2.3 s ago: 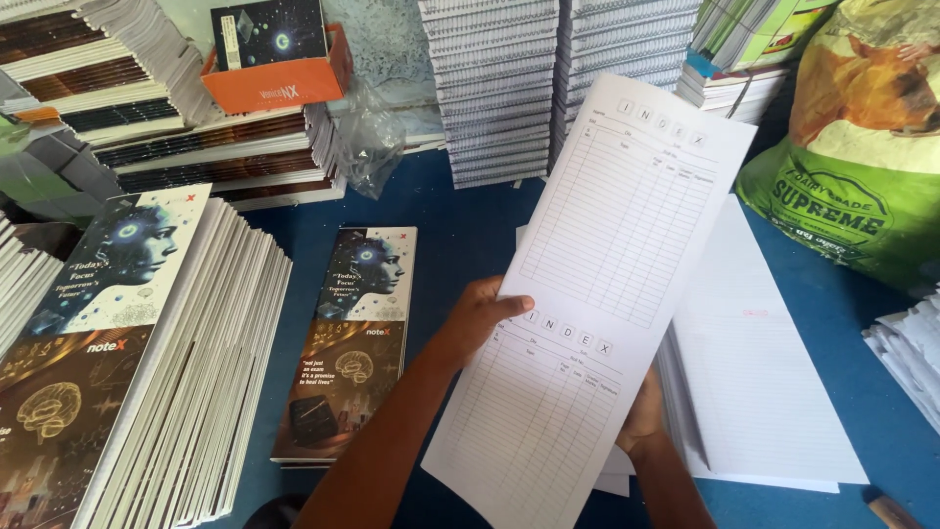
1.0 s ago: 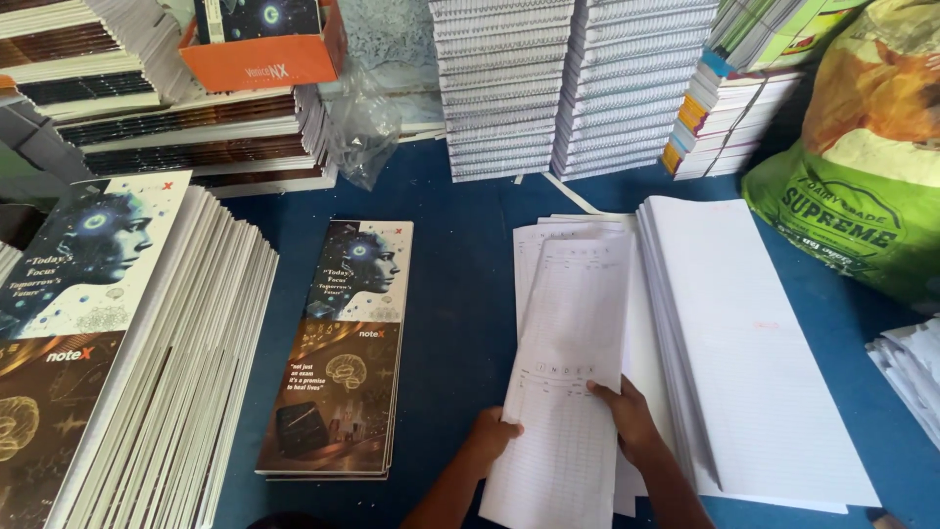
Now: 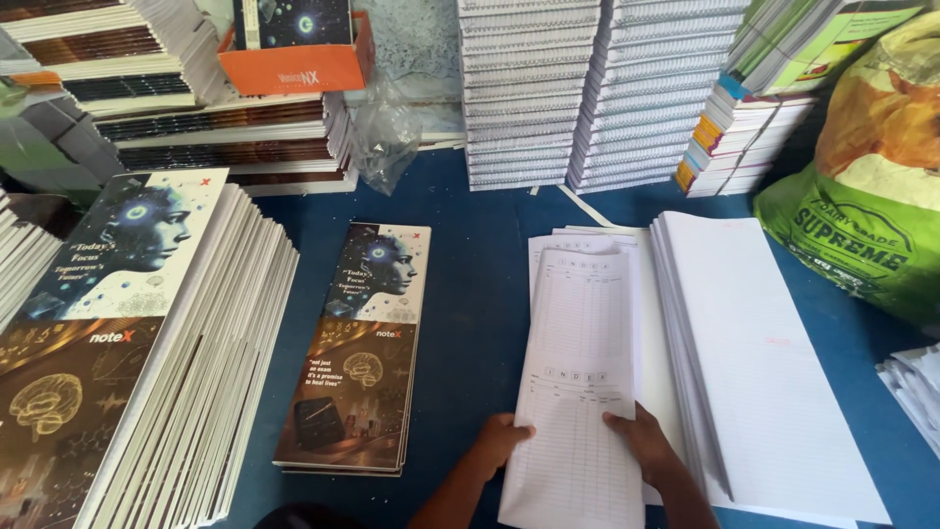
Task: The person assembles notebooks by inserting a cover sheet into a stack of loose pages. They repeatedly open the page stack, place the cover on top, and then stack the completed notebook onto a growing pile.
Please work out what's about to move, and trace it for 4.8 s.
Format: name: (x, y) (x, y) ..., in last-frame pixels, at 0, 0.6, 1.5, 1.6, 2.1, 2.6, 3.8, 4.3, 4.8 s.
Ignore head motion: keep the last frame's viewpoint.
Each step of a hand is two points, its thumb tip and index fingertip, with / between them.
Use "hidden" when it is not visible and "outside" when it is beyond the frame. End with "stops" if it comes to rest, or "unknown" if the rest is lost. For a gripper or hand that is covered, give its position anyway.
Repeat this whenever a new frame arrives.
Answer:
white page stack with index sheet: (579, 385) (576, 380) (582, 379) (593, 373) (673, 349) (613, 361) (609, 350) (593, 335) hidden
blue and brown noteX cover: (361, 341) (361, 338) (454, 318) (476, 333) (510, 359) (512, 353) (602, 344) (585, 335) (587, 331)
left hand: (532, 425)/(529, 429) (428, 401)/(379, 374) (476, 371)/(470, 376) (497, 382)/(492, 381) (548, 412)/(542, 410) (549, 407)/(540, 399) (554, 324)/(536, 289) (524, 322)/(514, 288) (524, 316)/(515, 284)
right hand: (606, 415)/(614, 406) (606, 407)/(609, 396) (613, 403)/(614, 388) (624, 399)/(624, 385) (710, 398)/(709, 378) (640, 392)/(642, 370) (646, 380)/(635, 365) (632, 387)/(628, 368) (638, 388)/(630, 370)

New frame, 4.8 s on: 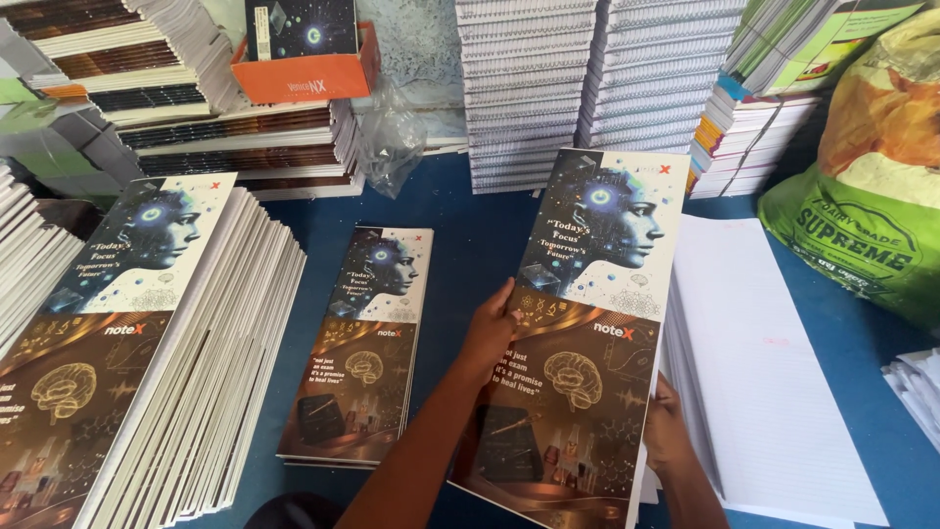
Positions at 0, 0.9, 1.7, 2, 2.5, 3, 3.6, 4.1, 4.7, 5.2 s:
blue and brown noteX cover: (579, 326) (583, 327) (580, 323) (576, 341) (563, 377) (545, 359) (354, 276) (180, 302) (170, 326) (177, 327)
left hand: (517, 312)/(509, 281) (519, 320)/(512, 289) (525, 338)/(507, 294) (528, 347)/(509, 309) (516, 391)/(519, 380) (494, 363)/(499, 350) (268, 294)/(277, 267) (31, 334)/(45, 303) (37, 367)/(44, 345) (58, 341)/(42, 355)
right hand: (632, 385)/(625, 367) (626, 406)/(639, 389) (614, 401)/(627, 361) (617, 388)/(620, 369) (599, 406)/(598, 392) (577, 388)/(578, 372) (370, 321)/(371, 294) (162, 342)/(174, 311) (139, 369)/(179, 345) (134, 372)/(190, 352)

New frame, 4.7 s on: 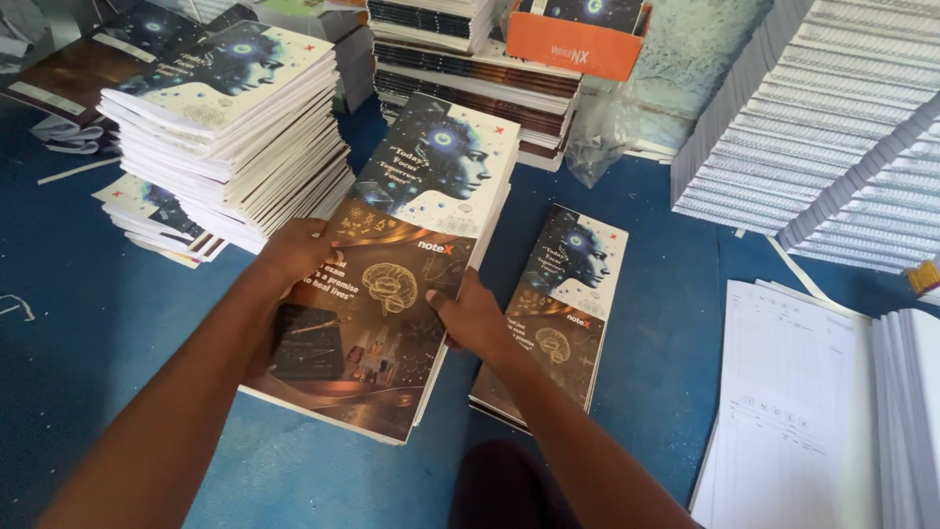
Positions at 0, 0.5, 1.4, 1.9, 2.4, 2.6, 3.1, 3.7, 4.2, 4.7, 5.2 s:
blue and brown noteX cover: (394, 253) (396, 255) (380, 238) (397, 224) stops
folded white index sheet: (778, 411) (778, 411) (778, 411) (778, 411) (756, 420) (754, 421) (755, 419) (772, 429) (754, 421) (715, 410) (727, 419)
left hand: (338, 258)/(337, 239) (350, 241)/(327, 246) (478, 241)/(482, 222) (684, 439)/(677, 416) outside/(739, 501) outside/(738, 502) outside/(741, 504) (726, 503)/(723, 476) (705, 437)/(703, 409) (614, 420)/(607, 392) (651, 425)/(643, 400)
right hand: (433, 293)/(454, 283) (427, 294)/(456, 291) (602, 359)/(599, 344) (792, 513)/(797, 501) outside outside (786, 511)/(787, 522) (755, 507)/(767, 505) (758, 498)/(752, 498) outside/(759, 506) outside/(794, 515)

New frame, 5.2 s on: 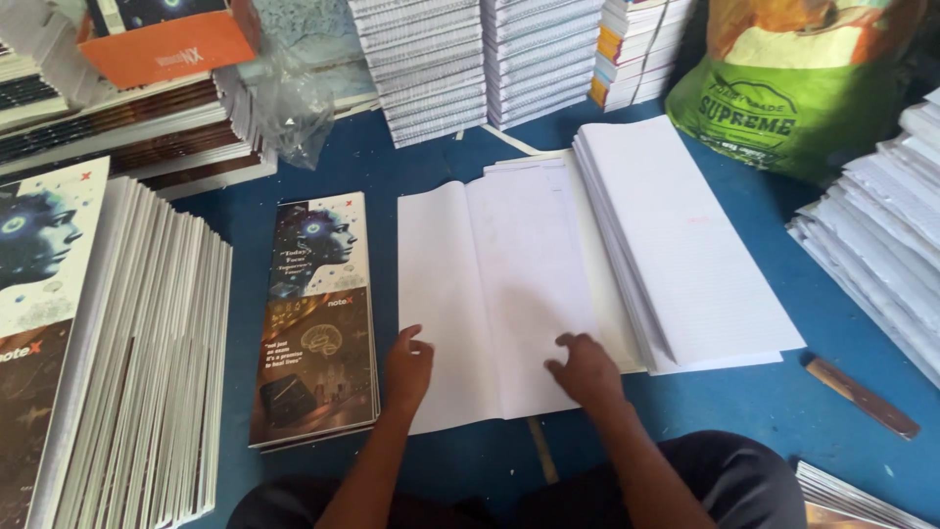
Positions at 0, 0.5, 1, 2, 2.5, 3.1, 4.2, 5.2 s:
folded white index sheet: (491, 297) (491, 297) (491, 297) (491, 297) (491, 297) (491, 297) (474, 302) (528, 265)
folded bundle of ruled pages: (681, 235) (681, 235) (685, 235) (657, 245) (628, 264) (615, 261) (543, 287) (536, 265)
left hand: (428, 347)/(418, 329) (533, 335)/(528, 321) (595, 331)/(596, 332) (626, 321)/(626, 313) (573, 339)/(573, 334) (523, 337)/(524, 339) (430, 319)/(432, 298) (483, 242)/(463, 218)
right hand: (551, 366)/(563, 344) (676, 336)/(689, 319) (665, 328)/(675, 321) (682, 301)/(723, 293) (659, 281)/(653, 292) (644, 278)/(650, 262) (567, 293)/(576, 274) (568, 283)/(558, 267)

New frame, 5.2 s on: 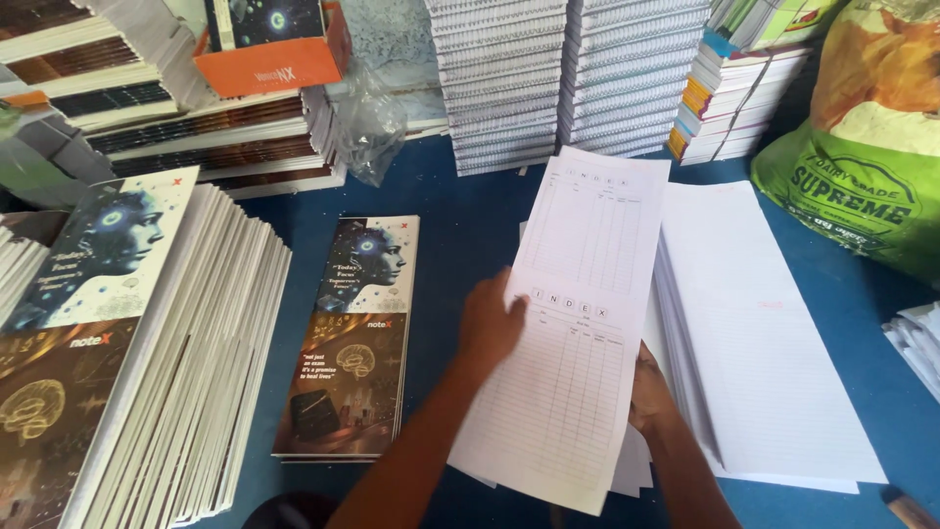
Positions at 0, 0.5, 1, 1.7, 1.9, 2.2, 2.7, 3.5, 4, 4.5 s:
folded white index sheet: (570, 320) (546, 323) (545, 313) (552, 307) (554, 308) (550, 310) (535, 324) (553, 301) (551, 312) (562, 371)
folded bundle of ruled pages: (579, 320) (556, 319) (554, 311) (559, 304) (561, 304) (557, 307) (541, 321) (555, 300) (551, 309) (558, 368)
left hand: (525, 297)/(507, 267) (493, 275)/(486, 249) (491, 264)/(485, 241) (492, 258)/(486, 235) (492, 257)/(487, 235) (499, 267)/(504, 266) (497, 294)/(499, 292) (506, 280)/(515, 275) (516, 287)/(520, 282) (502, 403)/(501, 394)
right hand: (610, 349)/(602, 328) (589, 351)/(580, 331) (591, 349)/(580, 335) (596, 353)/(584, 341) (594, 353)/(582, 340) (594, 358)/(584, 344) (580, 367)/(568, 355) (655, 341)/(599, 355) (580, 359)/(585, 347) (583, 387)/(590, 387)

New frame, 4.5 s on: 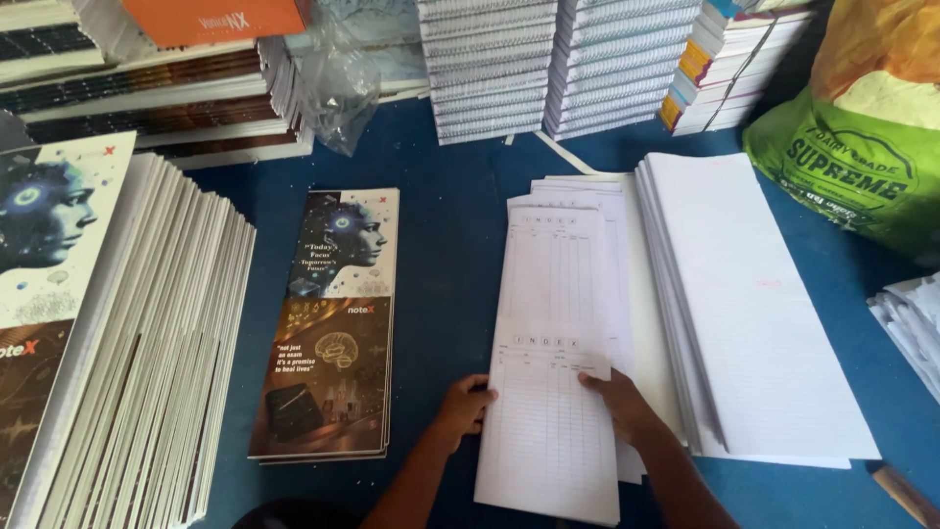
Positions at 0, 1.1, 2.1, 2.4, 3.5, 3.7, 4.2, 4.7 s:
right hand: (580, 376)/(585, 373) (579, 373)/(582, 369) (579, 372)/(583, 370) (578, 372)/(583, 370) (578, 373)/(583, 371) (574, 372)/(585, 368) (580, 373)/(587, 363) (579, 372)/(587, 353)

